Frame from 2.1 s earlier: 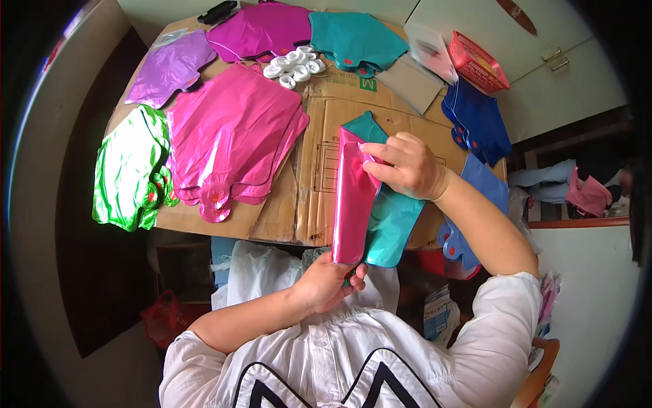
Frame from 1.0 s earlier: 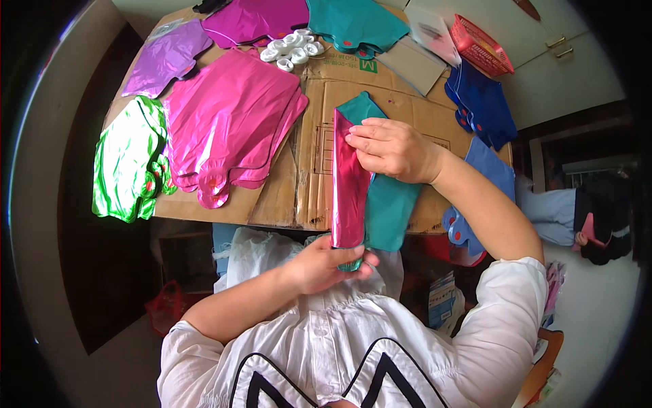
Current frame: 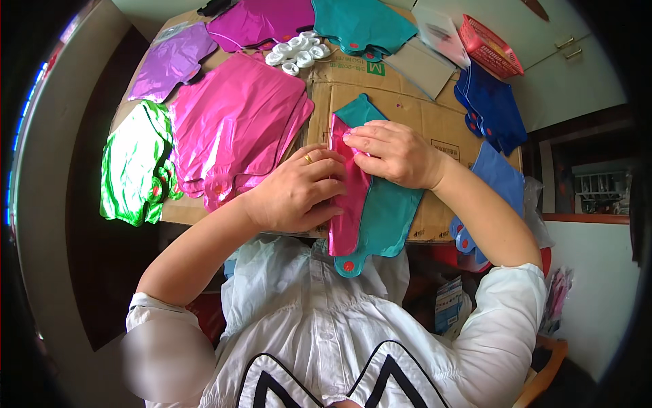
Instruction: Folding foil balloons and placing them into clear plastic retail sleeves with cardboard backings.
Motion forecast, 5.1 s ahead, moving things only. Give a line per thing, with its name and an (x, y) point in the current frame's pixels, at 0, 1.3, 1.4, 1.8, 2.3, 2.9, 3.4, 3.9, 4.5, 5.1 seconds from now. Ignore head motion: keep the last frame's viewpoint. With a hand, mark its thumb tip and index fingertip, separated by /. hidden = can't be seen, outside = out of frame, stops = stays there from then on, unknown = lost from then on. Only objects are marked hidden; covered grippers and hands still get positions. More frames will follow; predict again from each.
pink and teal foil balloon bundle: (368, 190) (355, 184) (355, 184) (354, 184) (346, 181) (345, 180) (346, 183) (347, 183) (348, 179) (349, 179)
left hand: (337, 209)/(345, 192) (324, 199)/(336, 162) (326, 198)/(336, 160) (334, 218)/(339, 156) (314, 247)/(326, 209) (313, 243)/(328, 205) (315, 245)/(325, 201) (307, 198)/(323, 151) (314, 211)/(329, 143) (313, 213)/(333, 142)
right hand: (369, 165)/(364, 157) (356, 160)/(350, 148) (356, 159)/(349, 147) (359, 160)/(352, 150) (341, 143)/(329, 138) (334, 140)/(325, 132) (345, 159)/(333, 148) (346, 157)/(336, 148) (356, 164)/(350, 152) (386, 147)/(399, 124)

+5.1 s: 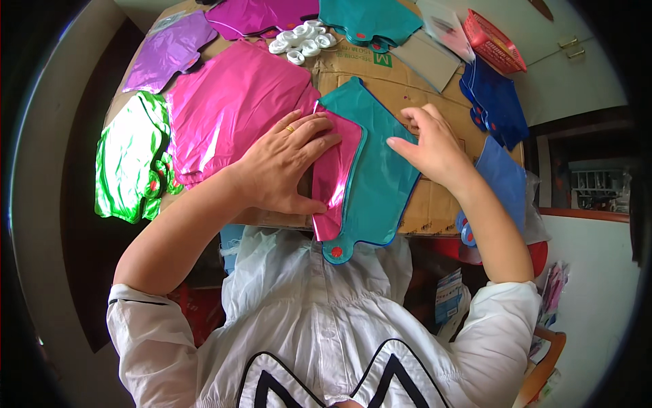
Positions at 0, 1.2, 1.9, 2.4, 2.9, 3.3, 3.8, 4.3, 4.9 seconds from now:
pink and teal foil balloon bundle: (357, 171) (361, 174) (359, 175) (361, 171) (359, 171) (360, 172) (385, 162) (366, 154) (366, 157)
left hand: (320, 206)/(341, 134) (321, 208)/(343, 135) (323, 209)/(343, 136) (321, 211)/(344, 136) (319, 209)/(345, 137) (321, 210)/(343, 136) (354, 198)/(365, 122) (356, 199)/(359, 101) (354, 199)/(364, 113)
right hand: (393, 140)/(406, 116) (350, 81)/(378, 80) (354, 81)/(362, 74) (389, 127)/(408, 103) (397, 164)/(415, 138) (399, 164)/(396, 155) (432, 147)/(433, 147) (363, 150)/(370, 148) (360, 161)/(361, 142)

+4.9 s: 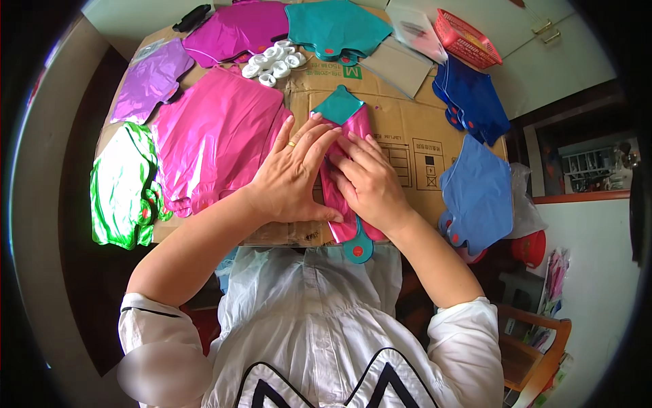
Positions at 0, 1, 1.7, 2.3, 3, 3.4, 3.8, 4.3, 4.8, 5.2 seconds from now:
pink and teal foil balloon bundle: (342, 171) (347, 176) (350, 182) (361, 199) (359, 295) (365, 260) (357, 245) (358, 236) (355, 261) (361, 282)
left hand: (335, 213)/(335, 129) (338, 222)/(349, 158) (340, 218)/(350, 149) (349, 211)/(354, 209) (323, 243)/(352, 243) (353, 258)/(369, 242) (345, 233)/(357, 222) (339, 240)/(332, 235) (332, 239)/(338, 246) (324, 242)/(339, 249)
right hand: (337, 176)/(336, 157) (348, 234)/(363, 183) (355, 175)/(355, 170) (373, 218)/(366, 214) (388, 249)/(376, 254) (408, 225)/(380, 224) (386, 244)/(379, 224) (380, 242)/(374, 249) (389, 247)/(372, 250) (413, 267)/(382, 257)

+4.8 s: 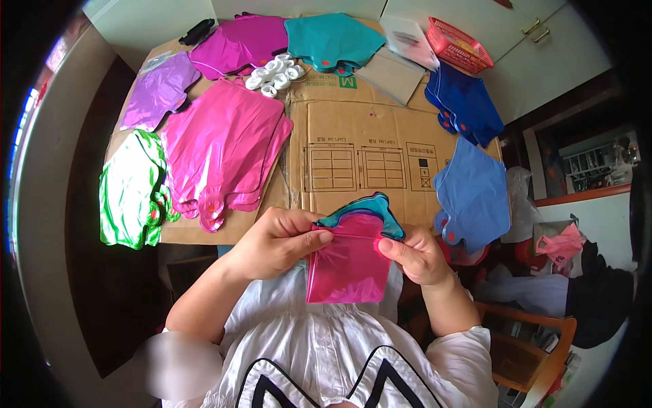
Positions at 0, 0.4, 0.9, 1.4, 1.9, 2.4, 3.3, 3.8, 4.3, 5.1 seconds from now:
pink and teal foil balloon bundle: (351, 255) (358, 275) (344, 254) (344, 223) (350, 222) (357, 219) (357, 221) (363, 220) (372, 208) (459, 159)
left hand: (329, 234)/(335, 241) (322, 238)/(336, 244) (327, 225)/(323, 219) (322, 239)/(334, 235) (316, 236)/(330, 237) (318, 244)/(329, 235) (317, 235)/(327, 236) (342, 215)/(342, 226) (340, 228)/(338, 192) (361, 85)/(372, 79)
right hand: (383, 242)/(368, 245) (407, 260)/(377, 251) (373, 248)/(371, 229) (354, 250)/(348, 238) (367, 230)/(360, 236) (370, 230)/(359, 224) (363, 258)/(356, 244) (375, 239)/(362, 232) (382, 217)/(368, 206) (466, 168)/(460, 161)

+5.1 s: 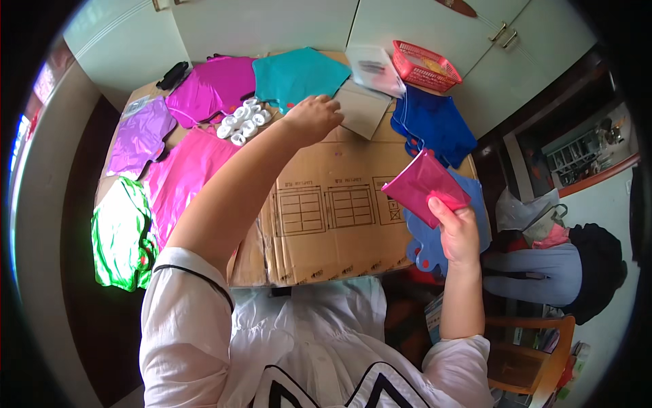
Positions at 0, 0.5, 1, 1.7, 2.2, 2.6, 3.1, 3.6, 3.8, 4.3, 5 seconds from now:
pink and teal foil balloon bundle: (426, 190) (439, 196) (450, 192) (331, 255) (320, 277) (325, 270) (314, 272) (314, 271) (321, 265) (325, 271) (310, 275)
cardboard backing with blue barcode flap: (361, 108) (365, 113) (366, 111) (323, 258) (323, 248) (322, 259) stops
left hand: (329, 123)/(340, 115) (345, 127)/(344, 128) (356, 124)/(349, 119) (288, 318)/(276, 309) (313, 293)/(323, 285) (315, 289)/(320, 287) (315, 287)/(319, 282) (313, 286)/(319, 282) (315, 286)/(318, 282) (316, 288)/(319, 282) (310, 287)/(323, 285)
right hand: (434, 197)/(428, 191) (446, 205)/(441, 199) (458, 201)/(454, 182) (341, 263)/(340, 261) (330, 290)/(334, 283) (356, 264)/(337, 247) (320, 281)/(303, 235) (316, 301)/(300, 247) (325, 279)/(319, 226) (310, 242)/(311, 234) (315, 275)/(291, 259)

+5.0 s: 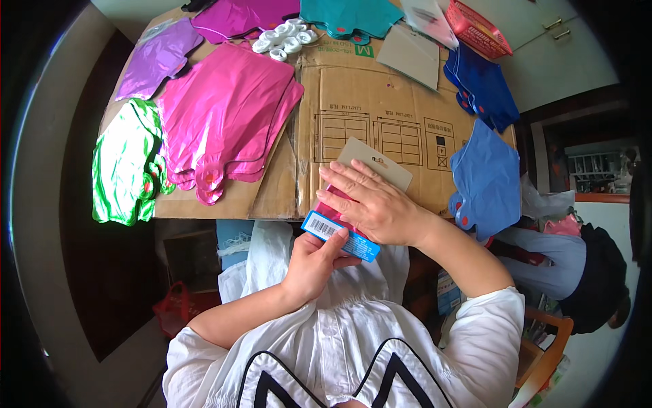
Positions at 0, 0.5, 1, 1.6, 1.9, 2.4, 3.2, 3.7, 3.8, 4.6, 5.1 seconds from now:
pink and teal foil balloon bundle: (342, 213) (341, 210) (356, 212) (352, 215) (355, 223) (348, 235) (345, 218) (341, 218) (341, 218) (334, 215) (330, 218)
cardboard backing with blue barcode flap: (360, 194) (361, 194) (359, 196) (356, 201) (360, 202) (356, 201) (343, 196) (342, 198) (343, 198) (341, 199) (338, 200)
white ribbon coil: hidden hidden hidden (285, 49) (378, 165) hidden hidden hidden hidden hidden hidden
left hand: (342, 227)/(354, 227) (344, 229)/(355, 228) (343, 233)/(354, 227) (340, 234)/(353, 231) (340, 239)/(353, 236) (337, 247)/(348, 244) (333, 235)/(345, 235) (333, 236)/(340, 228) (335, 236)/(342, 228) (326, 235)/(328, 234) (324, 236)/(326, 226)
right hand: (348, 214)/(324, 192) (349, 218)/(323, 198) (339, 67)/(337, 65) (299, 51)/(295, 52) (390, 162)/(383, 161) (369, 235)/(356, 236) (351, 211)/(351, 216) (352, 213)/(352, 209) (352, 211)/(353, 204) (451, 45)/(450, 47) (423, 35)/(427, 34)

